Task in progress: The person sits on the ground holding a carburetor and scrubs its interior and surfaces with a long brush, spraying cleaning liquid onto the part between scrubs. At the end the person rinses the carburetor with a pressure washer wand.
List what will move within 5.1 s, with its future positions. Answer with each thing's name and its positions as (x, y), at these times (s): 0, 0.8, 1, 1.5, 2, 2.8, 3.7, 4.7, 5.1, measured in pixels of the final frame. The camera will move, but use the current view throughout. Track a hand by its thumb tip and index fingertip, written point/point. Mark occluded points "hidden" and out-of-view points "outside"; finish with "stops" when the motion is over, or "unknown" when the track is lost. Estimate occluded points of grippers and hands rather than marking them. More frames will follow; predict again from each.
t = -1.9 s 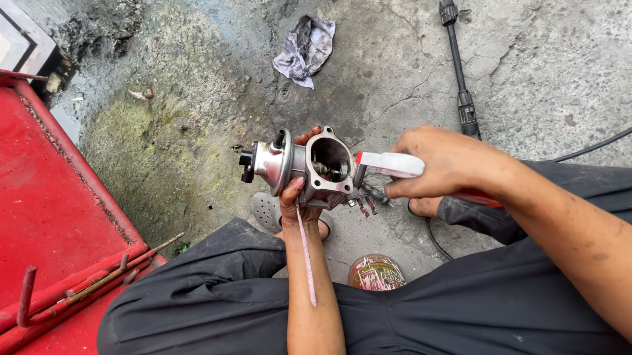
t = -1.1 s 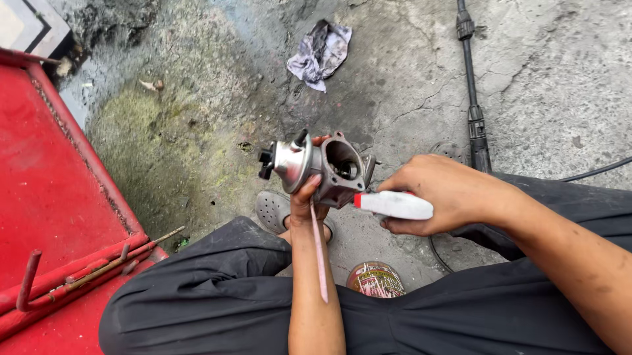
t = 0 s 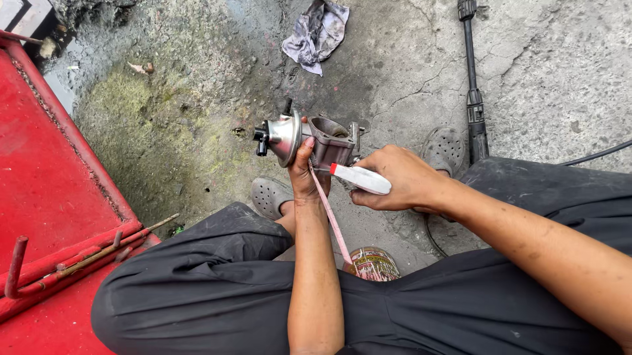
metal carburetor: (311, 141) (302, 145) (294, 145) (300, 139) (303, 137) (284, 139) (292, 138) (301, 133) (303, 131)
red spray bottle with white trigger head: (375, 184) (384, 136) (393, 135) (401, 139) (404, 133) stops
pink toothbrush: (330, 212) (324, 208) (321, 207) (329, 204) (334, 202) (349, 150) (352, 169) (347, 138) (356, 157)
left hand: (312, 142)/(302, 118) (302, 138)/(286, 123) (295, 136)/(284, 118) (301, 130)/(285, 114) (303, 127)/(286, 110) (290, 129)/(263, 124) (288, 127)/(292, 123) (311, 121)/(287, 119) (325, 125)/(288, 118)
right hand: (355, 201)/(357, 187) (365, 134)/(367, 110) (366, 139)/(375, 110) (391, 156)/(395, 111) (443, 144)/(452, 122) (369, 165)/(364, 154) (363, 174)/(358, 167) (364, 160)/(361, 154) (367, 160)/(370, 157)

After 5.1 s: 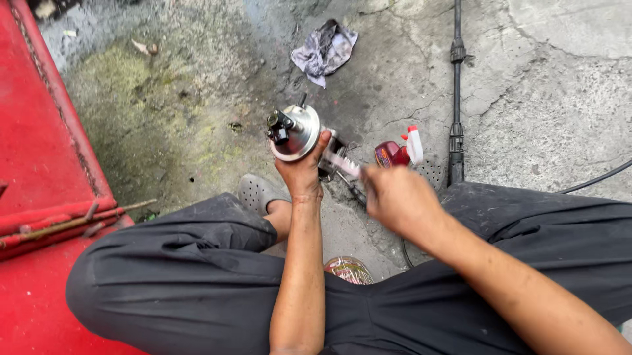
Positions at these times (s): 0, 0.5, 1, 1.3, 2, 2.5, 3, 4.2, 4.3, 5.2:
metal carburetor: (304, 138) (322, 144) (334, 160) (338, 171) (340, 177) (349, 167) (349, 160) (352, 151) (349, 156) (348, 176)
pink toothbrush: (354, 169) (366, 167) (384, 173) (377, 164) (353, 166) (370, 153) (383, 150) (408, 126) (410, 125) (387, 145)
left hand: (327, 135)/(292, 123) (338, 157)/(321, 132) (337, 183)/(337, 140) (330, 191)/(339, 144) (313, 188)/(352, 153) (302, 165)/(345, 139) (303, 141)/(348, 134) (325, 144)/(346, 132) (325, 147)/(352, 137) (327, 157)/(353, 144)
right hand: (364, 173)/(367, 171) (394, 181)/(388, 168) (416, 177)/(403, 165) (420, 164)/(410, 149) (404, 155)/(386, 140) (404, 158)/(398, 141) (413, 159)/(398, 141) (436, 133)/(433, 122) (440, 133)/(438, 121) (409, 148)/(403, 135)

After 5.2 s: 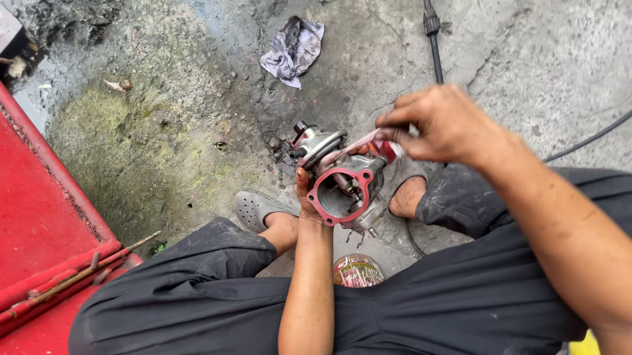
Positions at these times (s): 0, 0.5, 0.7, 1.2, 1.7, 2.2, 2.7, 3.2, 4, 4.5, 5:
metal carburetor: (334, 176) (325, 177) (332, 170) (322, 171) (296, 200) (316, 192) (316, 188) (308, 179) hidden hidden hidden
pink toothbrush: (360, 142) (357, 138) (350, 139) (343, 143) (341, 174) (355, 184) (362, 183) (370, 161) (357, 174) (330, 167) (332, 169)
left hand: (308, 162)/(334, 142) (291, 161)/(328, 140) (290, 160)/(332, 138) (270, 167)/(325, 137) (254, 183)/(310, 152) (273, 171)/(323, 143) (274, 165)/(323, 138) (255, 170)/(299, 138) unknown
right hand: (382, 142)/(375, 129) (375, 141)/(365, 129) (379, 133)/(368, 122) (364, 136)/(360, 125) (364, 174)/(355, 164) (388, 177)/(379, 169) (395, 171)/(385, 165) (401, 174)/(396, 166) (386, 178)/(382, 170) (358, 170)/(354, 159) (355, 165)/(349, 156)

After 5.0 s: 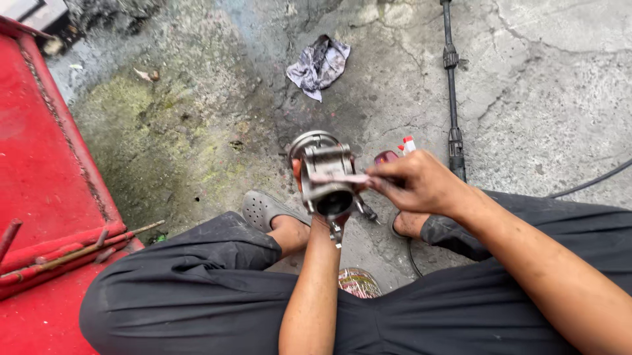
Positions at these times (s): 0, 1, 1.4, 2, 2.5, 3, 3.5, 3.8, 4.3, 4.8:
metal carburetor: hidden (321, 174) (323, 169) (324, 165) (324, 156) (304, 159) (308, 154) (320, 154) (309, 157) (300, 162)
pink toothbrush: (351, 178) (373, 167) (377, 145) (376, 155) (406, 137) (350, 192) (353, 181) (372, 173) (353, 176) hidden
right hand: (373, 177)/(368, 168) (383, 177)/(378, 171) (399, 151)/(399, 143) (390, 163)/(388, 153) (421, 150)/(417, 147) (371, 207)/(373, 197) (383, 187)/(382, 178) (384, 182)/(385, 175) (383, 195)/(379, 184) (380, 203)/(370, 185)

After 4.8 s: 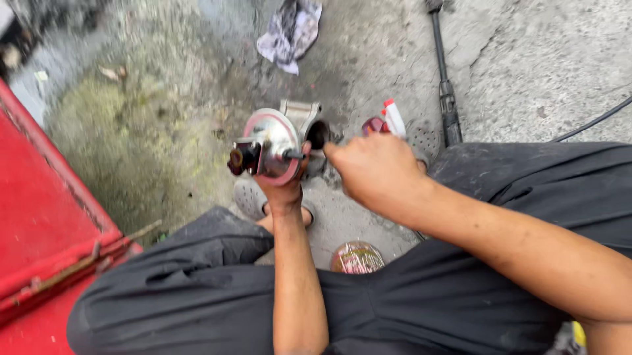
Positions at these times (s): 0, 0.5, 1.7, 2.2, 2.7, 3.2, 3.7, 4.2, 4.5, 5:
pink toothbrush: hidden hidden hidden (323, 150) (338, 150) (336, 161) (320, 136) (332, 139) (332, 140) (347, 146)
left hand: (309, 149)/(276, 131) (304, 147)/(269, 130) (292, 151)/(269, 137) (307, 146)/(281, 131) (311, 152)/(280, 131) (306, 158)/(269, 140) (295, 150)/(253, 141) (298, 145)/(259, 136) (300, 142)/(270, 133) (301, 147)/(272, 135)
right hand: (364, 177)/(351, 159) (359, 175)/(348, 159) (344, 154)/(339, 144) (349, 158)/(345, 151) (353, 161)/(342, 150) (362, 174)/(348, 158) (346, 154)/(345, 143) (361, 162)/(348, 143) (364, 158)/(351, 143) (372, 168)/(366, 154)

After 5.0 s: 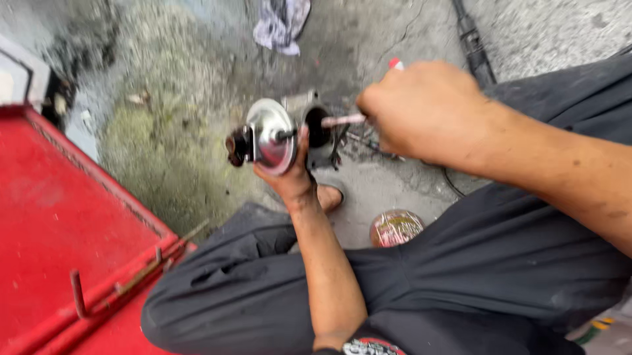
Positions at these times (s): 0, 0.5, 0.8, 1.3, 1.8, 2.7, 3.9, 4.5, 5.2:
metal carburetor: (284, 134) (289, 137) (290, 135) (290, 132) (282, 133) (267, 148) (277, 145) (269, 145) (276, 142)
pink toothbrush: (350, 119) (338, 123) (340, 128) (330, 126) (323, 137) (321, 142) (354, 137) (325, 132) (315, 140)
left hand: (307, 130)/(276, 125) (313, 136)/(275, 124) (316, 138)/(271, 128) (321, 133)/(284, 123) (306, 131)/(263, 126) (284, 148)/(242, 127) (296, 145)/(249, 121) (287, 139)/(251, 141) (294, 135)/(266, 136)
right hand: (380, 136)/(371, 123) (367, 133)/(361, 116) (364, 133)/(355, 121) (371, 134)/(362, 120) (368, 142)/(352, 132) (371, 144)/(363, 139) (384, 138)/(377, 125) (358, 144)/(349, 125) (338, 162)/(323, 140)

